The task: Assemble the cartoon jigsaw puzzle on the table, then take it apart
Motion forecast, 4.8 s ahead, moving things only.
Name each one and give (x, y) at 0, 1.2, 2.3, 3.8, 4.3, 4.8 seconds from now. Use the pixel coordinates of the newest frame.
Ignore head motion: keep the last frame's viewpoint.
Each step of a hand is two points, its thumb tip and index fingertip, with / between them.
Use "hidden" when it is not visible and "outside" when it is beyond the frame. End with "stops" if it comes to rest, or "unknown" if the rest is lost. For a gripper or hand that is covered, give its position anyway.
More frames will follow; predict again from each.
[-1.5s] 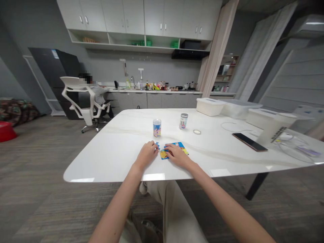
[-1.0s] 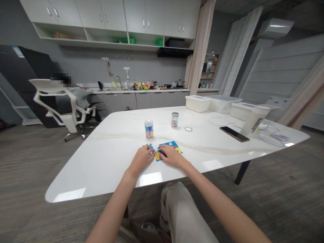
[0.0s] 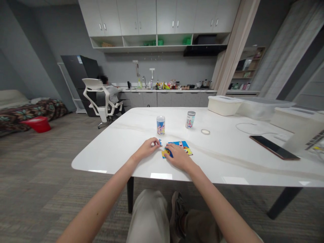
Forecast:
left hand: (159, 146)/(160, 146) (164, 152)/(165, 150) (164, 153)/(163, 152) (164, 156)/(166, 158) (163, 156)/(164, 155) (161, 155)/(163, 155)
right hand: (165, 154)/(164, 149) (168, 158)/(166, 153) (168, 150)/(179, 153) (168, 151)/(177, 155) stops

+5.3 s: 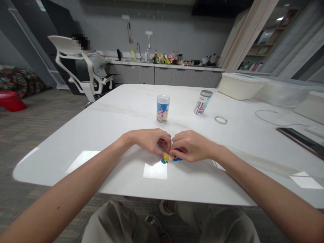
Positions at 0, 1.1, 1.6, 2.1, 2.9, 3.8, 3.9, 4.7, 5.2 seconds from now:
yellow and blue edge puzzle piece: (165, 159) (168, 164) (168, 165) (170, 165) stops
yellow puzzle piece: hidden (167, 158) (165, 157) (165, 156) hidden hidden hidden hidden (154, 144)
left hand: (163, 157)/(166, 155) (166, 159)/(165, 155) (164, 157)/(163, 153) (161, 154)/(162, 153) (164, 138)/(163, 138) (168, 142)/(165, 141) (169, 144)/(166, 143) (160, 139)/(158, 141) (157, 138)/(150, 139)
right hand: (172, 152)/(175, 157) (172, 169)/(173, 173) (171, 169)/(171, 172) (172, 172)/(169, 171) (181, 128)/(177, 132) (174, 143)/(171, 144) (172, 141)/(167, 143) (177, 147)/(173, 139) (176, 150)/(174, 143)

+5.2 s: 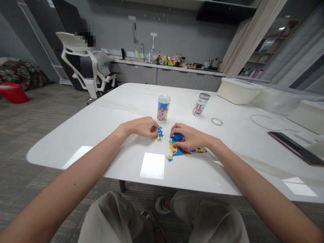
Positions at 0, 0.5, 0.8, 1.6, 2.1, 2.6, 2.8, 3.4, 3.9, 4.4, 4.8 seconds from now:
blue puzzle piece: hidden hidden hidden hidden hidden (170, 138) (171, 139) (170, 137) (156, 125) (155, 126) hidden
left hand: (156, 134)/(151, 134) (152, 136)/(149, 134) (154, 133)/(149, 134) (169, 132)/(162, 137) (172, 142)/(167, 138) (173, 143)/(168, 141) (174, 144)/(169, 141) (171, 141)/(167, 139) (163, 130)/(160, 132) (153, 127)/(149, 126) (162, 131)/(153, 132)
right hand: (173, 145)/(172, 139) (174, 143)/(173, 137) (172, 142)/(171, 139) (172, 143)/(169, 142) (177, 135)/(175, 137) (178, 136)/(175, 135) (181, 135)/(176, 133) (174, 139)/(173, 133) (175, 138)/(173, 134) (177, 135)/(175, 132) (182, 124)/(176, 131)

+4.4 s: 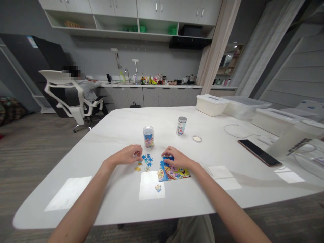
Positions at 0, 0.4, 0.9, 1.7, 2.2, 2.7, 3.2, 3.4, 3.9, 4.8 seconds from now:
left hand: (142, 158)/(138, 158) (150, 161)/(142, 164) (158, 157)/(149, 162) (153, 151)/(146, 158) (154, 151)/(146, 159) (160, 166)/(154, 160) (163, 180)/(159, 168) (163, 181)/(160, 169) (159, 172)/(159, 169) (148, 163)/(146, 163)
right hand: (165, 161)/(162, 157) (166, 151)/(163, 157) (176, 139)/(169, 152) (182, 138)/(189, 147) (176, 141)/(184, 150) (165, 164)/(164, 159) (164, 177)/(161, 168) stops

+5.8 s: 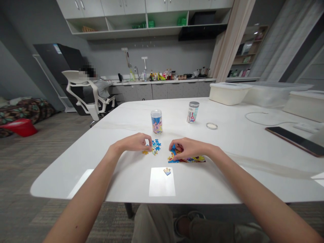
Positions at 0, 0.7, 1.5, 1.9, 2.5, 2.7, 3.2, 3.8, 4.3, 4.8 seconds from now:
yellow and blue edge puzzle piece: (167, 171) (169, 172) (159, 150) (167, 157) (171, 157) (168, 157) hidden hidden hidden hidden
left hand: (152, 150)/(151, 148) (169, 175)/(171, 173) (159, 154)/(158, 152) (168, 161)/(167, 154) (169, 162)/(168, 157) (167, 159)/(164, 157) (149, 148)/(149, 148) (150, 145)/(150, 146) (152, 152)/(152, 151) (150, 149)/(150, 147)

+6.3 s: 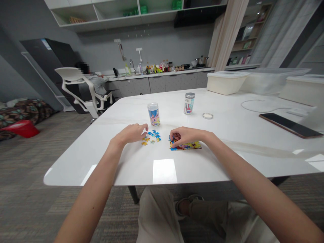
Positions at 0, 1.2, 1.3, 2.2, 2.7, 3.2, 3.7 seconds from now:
left hand: (145, 133)/(146, 131) (167, 141)/(167, 137) (167, 141)/(167, 137) (166, 141)/(168, 134) (171, 139)/(168, 135) (166, 138)/(166, 134) (161, 134)/(160, 133)
right hand: (172, 148)/(172, 142) (174, 139)/(171, 135) (174, 138)/(171, 135) (173, 140)/(172, 135) (172, 138)/(172, 137) (173, 136)/(171, 137) (170, 132)/(167, 133)

